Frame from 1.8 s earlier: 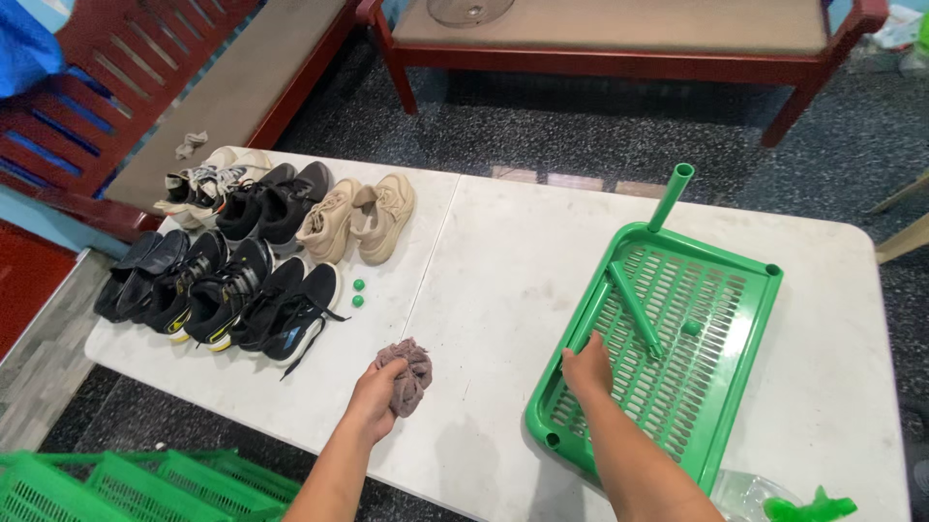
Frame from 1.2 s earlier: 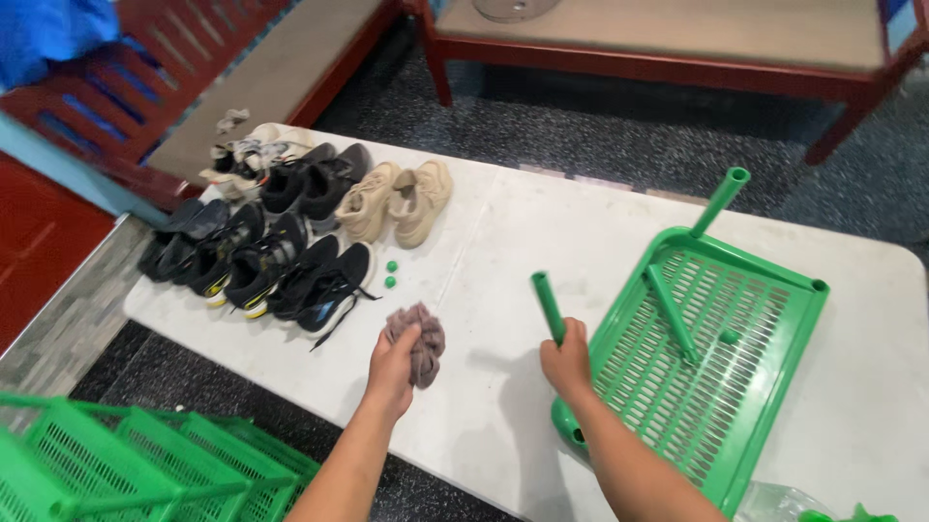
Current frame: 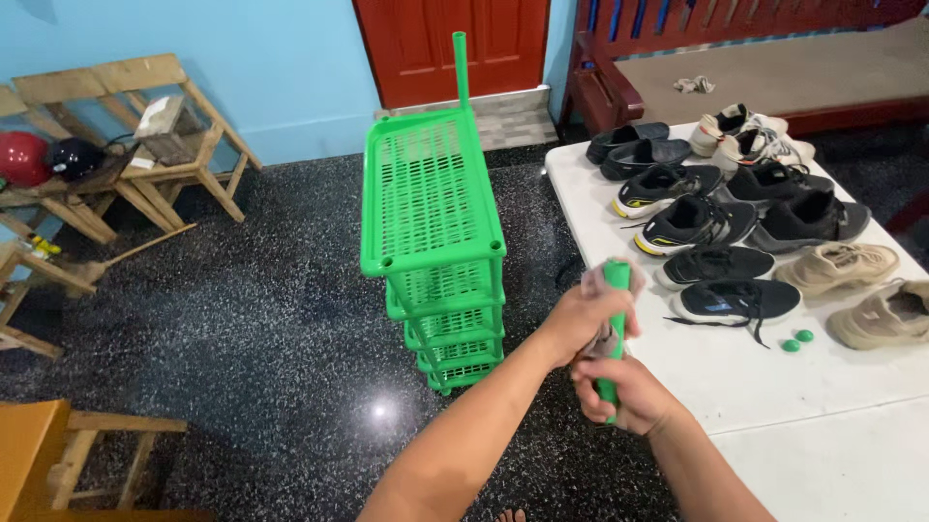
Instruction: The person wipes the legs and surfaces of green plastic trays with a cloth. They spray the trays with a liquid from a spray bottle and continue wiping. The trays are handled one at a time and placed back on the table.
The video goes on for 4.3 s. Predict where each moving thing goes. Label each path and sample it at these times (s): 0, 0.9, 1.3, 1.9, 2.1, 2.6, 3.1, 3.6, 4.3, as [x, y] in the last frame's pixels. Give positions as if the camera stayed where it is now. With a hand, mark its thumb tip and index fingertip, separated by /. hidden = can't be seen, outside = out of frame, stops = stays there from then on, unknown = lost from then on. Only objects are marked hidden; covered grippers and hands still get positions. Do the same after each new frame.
gray-brown cloth: [602, 302] [548, 301] [542, 275] [604, 317] [623, 330] [607, 348] [612, 358] [614, 370] [577, 296]
green plastic leg tube: [613, 342] [556, 316] [562, 291] [648, 306] [622, 342] [657, 333] [642, 335] [632, 371] [588, 315]
left hand: [623, 301]/[635, 291] [554, 281]/[562, 280] [557, 249]/[561, 249] [636, 333]/[629, 303] [639, 360]/[625, 343] [616, 342]/[603, 353] [643, 377]/[636, 363] [666, 369]/[660, 367] [595, 271]/[592, 273]
right hand: [584, 365]/[581, 375] [592, 337]/[562, 338] [586, 331]/[579, 312] [636, 290]/[663, 276] [654, 282]/[656, 274] [723, 282]/[722, 284] [723, 270]/[670, 268] [685, 272]/[647, 273] [620, 333]/[591, 344]

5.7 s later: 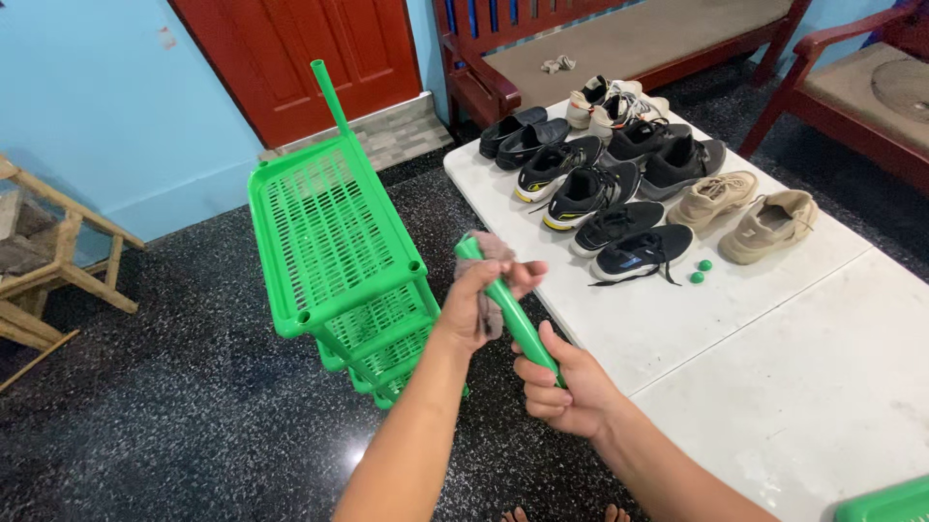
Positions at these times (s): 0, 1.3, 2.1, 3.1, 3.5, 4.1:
gray-brown cloth: [486, 283] [686, 381] [658, 310] [704, 344] [668, 313] [693, 334]
green plastic leg tube: [511, 312] [731, 357] [752, 336] [738, 367] [711, 358] [702, 363]
left hand: [497, 267]/[508, 271] [716, 394]/[724, 398] [680, 319]/[668, 316] [728, 363]/[702, 330] [684, 307]/[668, 289] [707, 348]/[702, 319]
right hand: [548, 325]/[520, 350] [832, 284]/[802, 302] [724, 336]/[725, 319] [695, 354]/[702, 344] [689, 362]/[696, 348] [677, 361]/[683, 347]

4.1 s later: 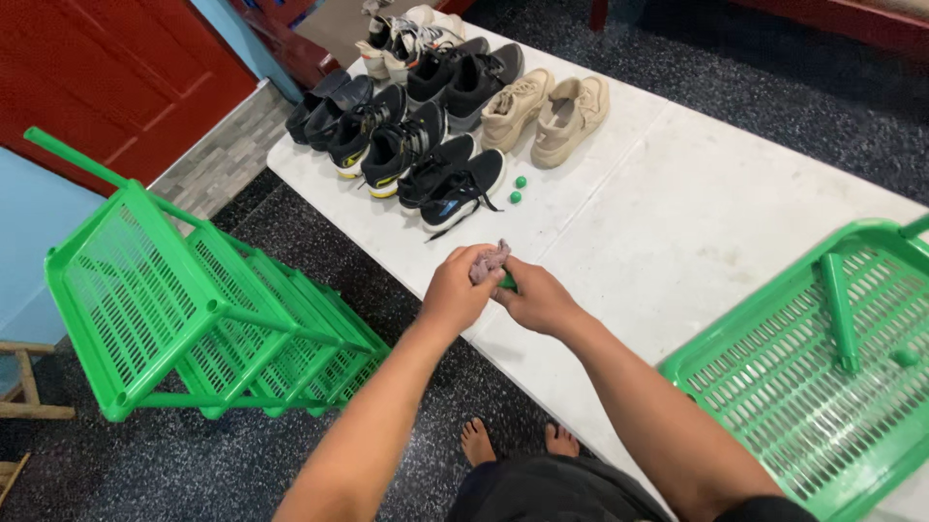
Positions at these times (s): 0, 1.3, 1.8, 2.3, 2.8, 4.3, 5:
gray-brown cloth: [488, 264] [462, 270] [348, 299] [255, 342] [197, 326] [193, 339] [198, 338]
green plastic leg tube: [512, 284] [496, 271] [442, 258] [261, 260] [175, 258] [171, 268] [171, 268]
left hand: [501, 272]/[493, 245] [487, 263]/[478, 276] [319, 269]/[338, 263] [241, 321]/[246, 310] [205, 328]/[194, 315] [187, 325]/[189, 318] [193, 328]/[191, 320]
right hand: [488, 291]/[495, 274] [485, 280]/[491, 247] [434, 235]/[433, 213] [266, 245]/[263, 226] [187, 251]/[185, 232] [270, 289]/[255, 254] [267, 289]/[261, 258]

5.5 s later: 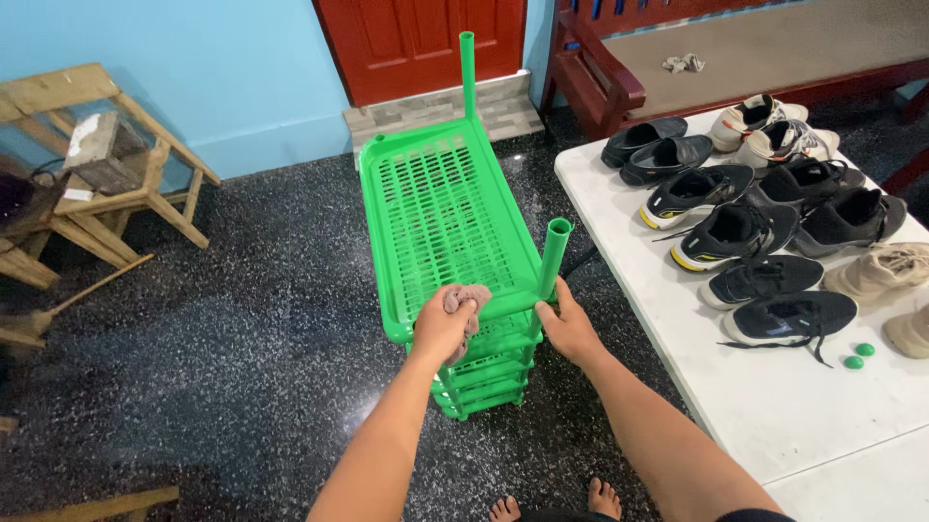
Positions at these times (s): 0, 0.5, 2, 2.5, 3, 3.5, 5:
gray-brown cloth: [464, 310] [479, 319] outside outside outside outside outside
left hand: [471, 302]/[464, 289] [483, 303]/[481, 298] outside outside outside outside outside
right hand: [539, 305]/[547, 274] [557, 338]/[564, 324] outside outside outside outside outside

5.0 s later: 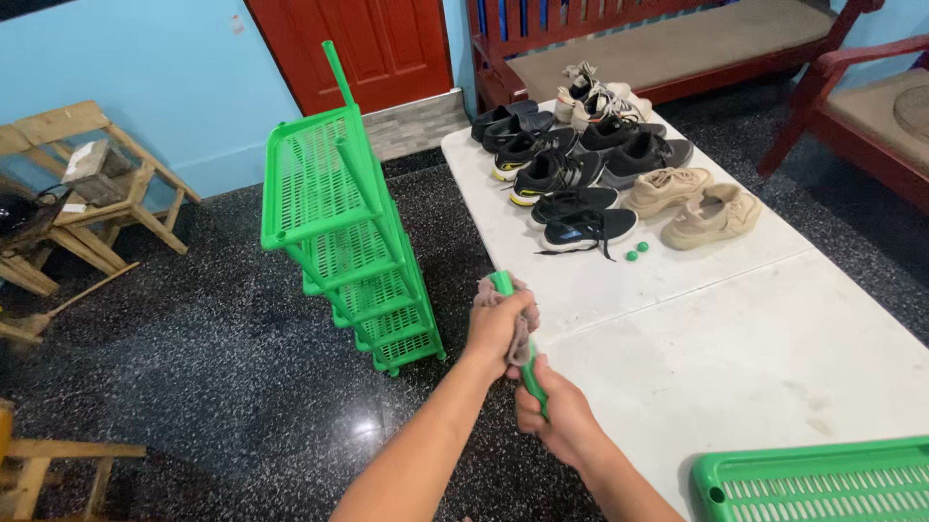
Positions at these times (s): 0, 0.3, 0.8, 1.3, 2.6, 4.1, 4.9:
gray-brown cloth: [511, 316] [464, 303] [403, 282] [361, 288] [456, 323] [357, 304] [232, 288]
green plastic leg tube: [523, 345] [473, 326] [419, 294] [375, 296] [492, 315] [380, 286] [254, 271]
left hand: [530, 296]/[522, 286] [474, 282]/[477, 280] [408, 256]/[400, 260] [357, 254]/[354, 258] [469, 342]/[459, 329] [365, 296]/[364, 288] [246, 278]/[243, 275]
right hand: [545, 356]/[516, 380] [499, 339]/[471, 365] [450, 328]/[453, 305] [412, 331]/[422, 307] [545, 269]/[512, 290] [376, 265]/[378, 263] [259, 290]/[261, 279]

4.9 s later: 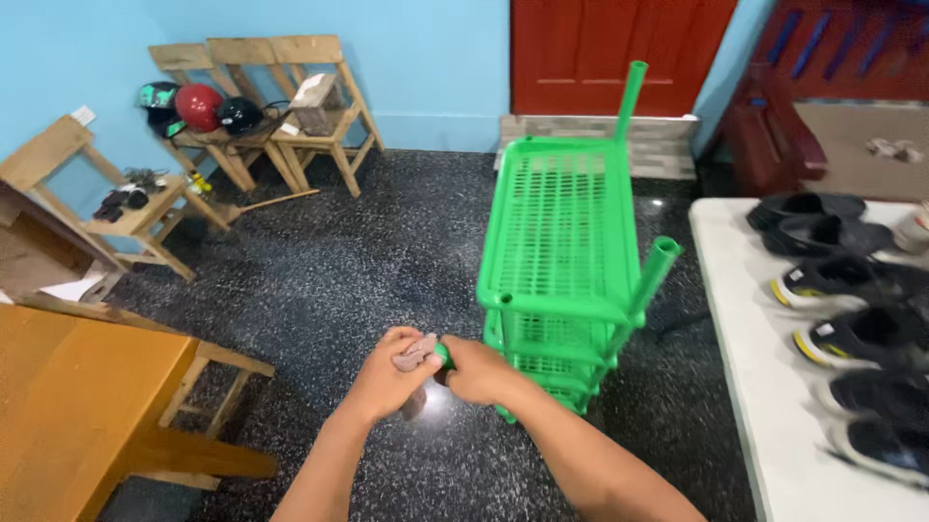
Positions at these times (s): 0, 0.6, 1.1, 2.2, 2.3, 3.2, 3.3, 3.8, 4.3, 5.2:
gray-brown cloth: [415, 362] [372, 271] [378, 194] [487, 165] [492, 163] [504, 168] [505, 167] [504, 169] [548, 241] outside
green plastic leg tube: [447, 357] [406, 270] [430, 145] [492, 101] [494, 100] [503, 107] [505, 108] [513, 111] [513, 111] hidden
left hand: [436, 360]/[429, 346] [390, 248]/[393, 244] [386, 181]/[388, 186] [498, 154]/[505, 154] [501, 153]/[508, 155] [515, 157]/[523, 162] [517, 155]/[527, 157] [521, 148]/[528, 162] [572, 222]/[575, 233] outside
right hand: [441, 375]/[444, 355] [383, 274]/[386, 274] [452, 159]/[468, 141] [511, 123]/[527, 111] [512, 124]/[525, 114] [516, 138]/[527, 132] [516, 139]/[528, 135] [531, 169]/[550, 170] [568, 256]/[583, 264] outside

